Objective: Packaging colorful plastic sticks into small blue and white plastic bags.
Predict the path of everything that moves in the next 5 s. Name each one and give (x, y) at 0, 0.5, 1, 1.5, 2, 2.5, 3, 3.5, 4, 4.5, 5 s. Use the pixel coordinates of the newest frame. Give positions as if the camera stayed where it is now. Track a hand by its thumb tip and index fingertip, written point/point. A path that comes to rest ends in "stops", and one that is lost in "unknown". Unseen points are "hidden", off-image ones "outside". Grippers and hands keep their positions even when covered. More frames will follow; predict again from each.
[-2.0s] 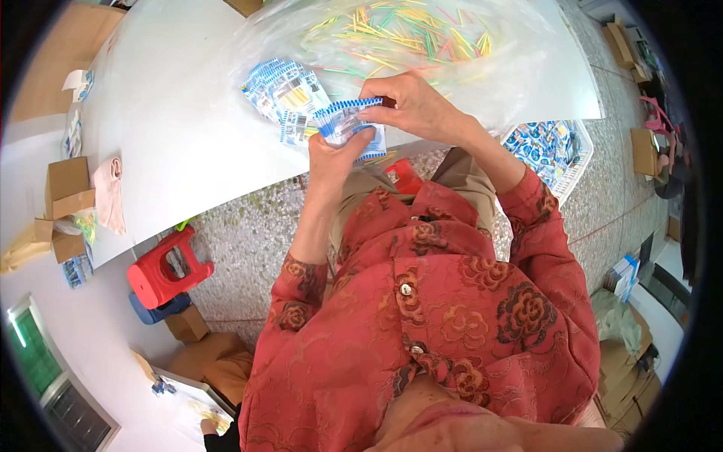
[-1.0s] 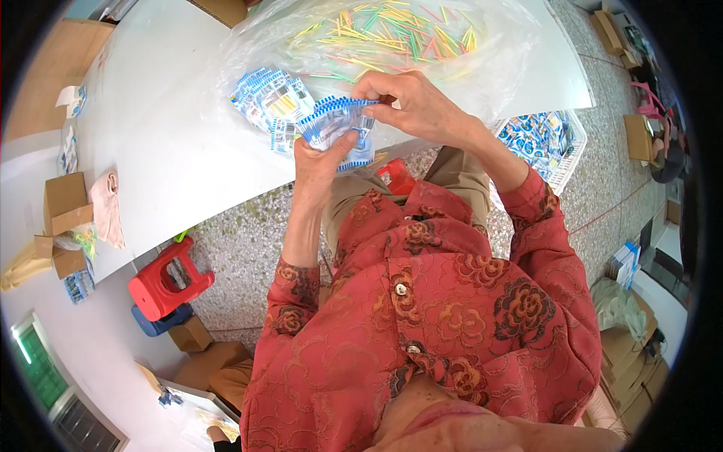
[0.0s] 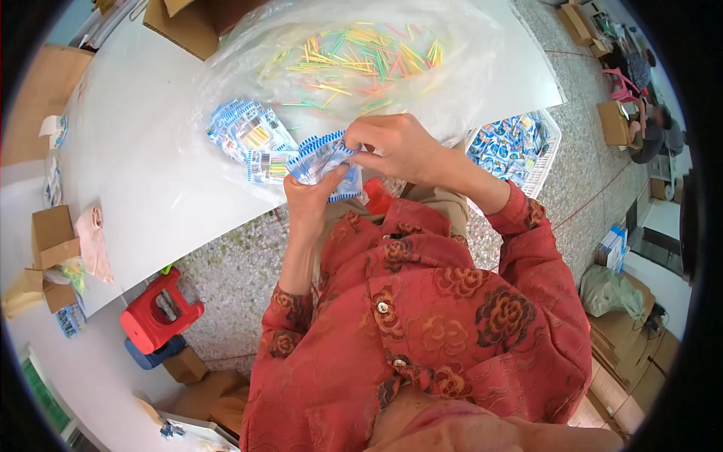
stack of blue and white bags: (325, 164) (318, 159) (317, 144) (315, 144) (307, 149) (302, 155) (315, 153) (313, 153) (311, 156) (317, 158) (340, 146)
bunch of colorful plastic sticks: hidden hidden hidden hidden hidden hidden (392, 36) (385, 37) (372, 35) (384, 57) (393, 55)
left hand: (343, 168)/(332, 150) (339, 167)/(333, 155) (341, 150)/(335, 138) (330, 147)/(317, 130) (322, 153)/(305, 135) (318, 158)/(300, 141) (332, 159)/(314, 140) (328, 162)/(307, 138) (325, 163)/(302, 138) (333, 162)/(313, 141) (354, 154)/(339, 136)
right hand: (357, 153)/(354, 145) (347, 164)/(351, 157) (350, 143)/(348, 138) (377, 40)/(378, 31) (363, 46)/(356, 28) (356, 42)/(352, 35) (382, 33)/(386, 26) (376, 41)/(378, 38) (359, 33)/(362, 31) (368, 32)/(365, 26) (383, 37)/(378, 40)

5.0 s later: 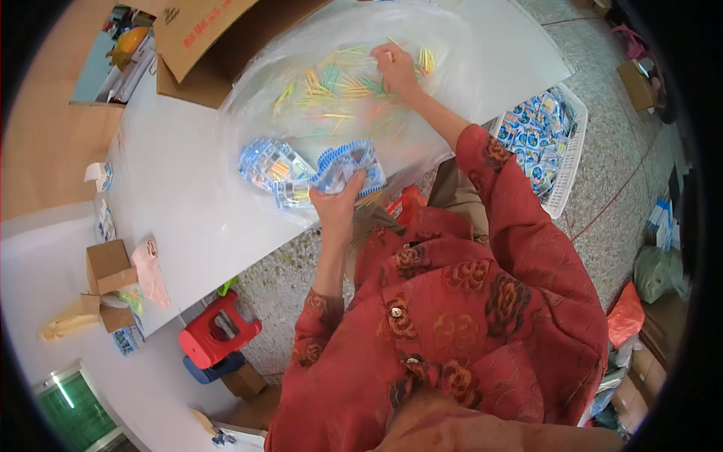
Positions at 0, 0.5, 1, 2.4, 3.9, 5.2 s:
stack of blue and white bags: (348, 168) (366, 134) (370, 136) (348, 118) (338, 158) (350, 156)
small blue and white bag: hidden hidden hidden hidden (332, 139) (351, 138)
bunch of colorful plastic sticks: (387, 70) (382, 82) (380, 86) hidden hidden hidden
pink plastic stick: hidden hidden hidden hidden (357, 119) (337, 114)
left hand: (360, 173)/(346, 159) (378, 143)/(373, 131) (383, 139)/(373, 125) (365, 123)/(350, 104) (352, 167)/(346, 157) (361, 166)/(355, 159)
right hand: (372, 55)/(371, 59) (371, 28)/(353, 36) (363, 55)/(345, 71) (330, 80)/(319, 93) (358, 113)/(354, 113) (341, 121)/(338, 120)

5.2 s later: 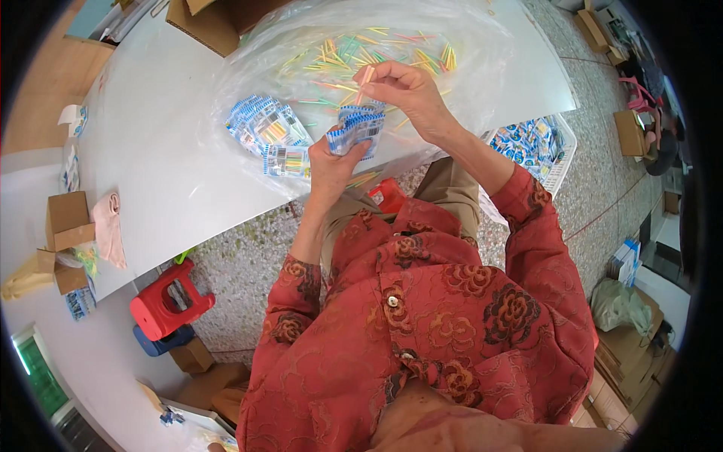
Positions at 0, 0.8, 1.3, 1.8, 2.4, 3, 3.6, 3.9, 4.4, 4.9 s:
stack of blue and white bags: (356, 132) (353, 132) (352, 147) (342, 163) (334, 176) (333, 179) (330, 180) (321, 189) (278, 185) (281, 166)
small blue and white bag: (361, 114) (355, 114) (355, 129) (335, 139) (308, 152) (326, 159) (318, 159) (297, 169) (282, 152) (303, 150)
small blue and white bag: (287, 160) (287, 160) (287, 160) (287, 160) (287, 160) (287, 160) (287, 160) (287, 160) (287, 160) (308, 173)
pink plastic stick: (364, 84) (363, 92) (343, 108) (331, 137) (324, 141) (325, 155) hidden hidden hidden hidden
left hand: (366, 145)/(360, 136) (365, 142)/(359, 131) (359, 162)/(350, 148) (349, 176)/(340, 162) (341, 185)/(331, 189) (337, 183)/(329, 184) (336, 186)/(329, 180) (331, 193)/(325, 180) (289, 185)/(283, 178) (294, 167)/(287, 161)
right hand: (367, 91)/(363, 90) (364, 104)/(348, 100) (355, 110)/(345, 110) (336, 139)/(328, 135) (334, 133)/(333, 130) (336, 140)/(336, 137) (339, 146)/(327, 136) (326, 163)/(323, 159) (301, 152)/(295, 138) (317, 162)/(318, 142)

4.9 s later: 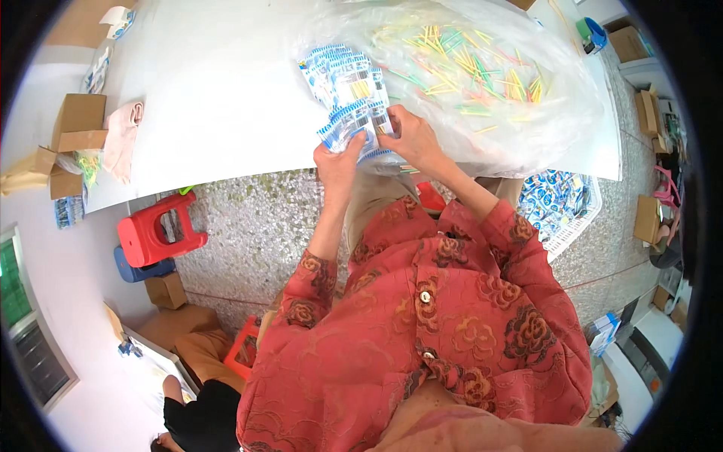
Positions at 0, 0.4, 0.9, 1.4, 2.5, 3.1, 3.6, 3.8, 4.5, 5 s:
stack of blue and white bags: (346, 128) (327, 94) (294, 95) (397, 115) (412, 126) (411, 101) (360, 118) (335, 138) (296, 125) (394, 125)
small blue and white bag: (378, 120) (363, 86) (334, 85) (359, 72) stops
small blue and white bag: (375, 145) (359, 113) (330, 102) hidden hidden hidden hidden hidden hidden hidden
large clear plastic bag: (458, 84) (458, 84) (458, 84) (458, 84) (458, 84) (458, 84) (458, 84) (453, 102) (461, 95) (449, 95)
left hand: (360, 134)/(354, 125) (344, 101)/(335, 92) (311, 97)/(300, 87) (411, 125)/(407, 108) (428, 141)/(419, 121) (428, 113)/(421, 100) (379, 122)/(364, 102) (352, 141)/(336, 123) (312, 121)/(292, 104) (408, 132)/(398, 113)
right hand: (380, 137)/(387, 118) (363, 111)/(372, 92) (345, 95)/(354, 76) (415, 104)/(423, 104) (445, 128)/(451, 112) (447, 111)/(446, 90) (416, 188)/(412, 182) (415, 180)/(415, 177) (441, 179)/(444, 177) (425, 182)/(426, 179)

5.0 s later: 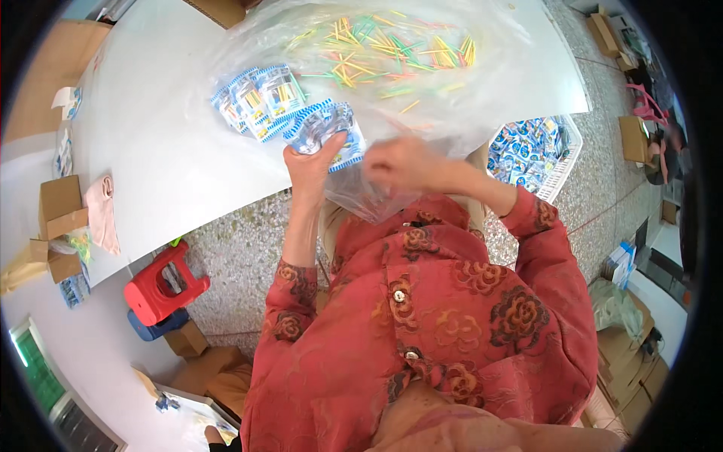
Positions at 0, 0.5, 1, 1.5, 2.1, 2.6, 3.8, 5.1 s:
stack of blue and white bags: (325, 132) (344, 133) (340, 129) (346, 132) (341, 132) (343, 128) (357, 136) (358, 135)
left hand: (341, 135)/(327, 118) (365, 137)/(355, 119) (360, 138)/(348, 119) (365, 140)/(351, 119) (365, 143)/(353, 127) (353, 137)/(339, 120) (369, 147)/(357, 127) (368, 147)/(358, 127)
right hand: (375, 176)/(376, 174) (367, 127)/(375, 112) (375, 123)/(368, 97) (382, 120)/(379, 101) (367, 139)/(375, 131) (403, 25)/(398, 17) (459, 56)/(467, 70) (445, 20)/(444, 17)

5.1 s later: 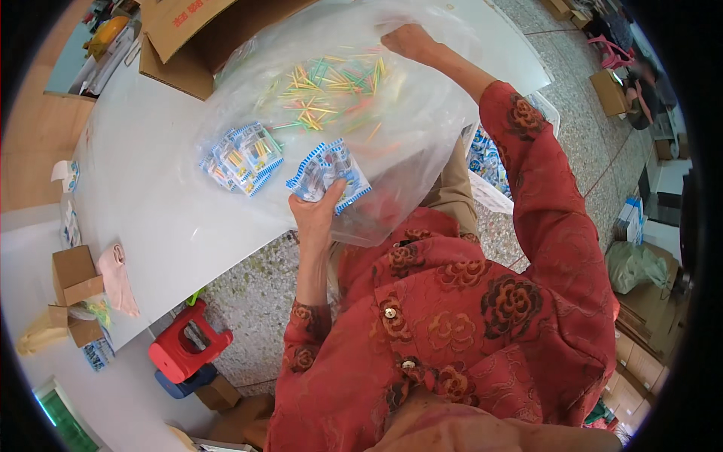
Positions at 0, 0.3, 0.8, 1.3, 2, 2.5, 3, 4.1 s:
bunch of colorful plastic sticks: hidden hidden (373, 81) (373, 81) (351, 82) (349, 81) (375, 86) (387, 90)
left hand: (339, 184)/(326, 168) (333, 186)/(319, 170) (347, 178)/(336, 163) (343, 178)/(331, 165) (343, 181)/(330, 165) (346, 181)/(334, 165) (346, 183)/(333, 168) (354, 180)/(339, 166)
right hand: (385, 41)/(384, 39) (383, 57)/(389, 56) (403, 34)/(397, 33) (370, 80)/(380, 79) (357, 88)/(358, 76) (347, 85)/(348, 81) (368, 76)/(367, 85) (365, 77)/(370, 93)

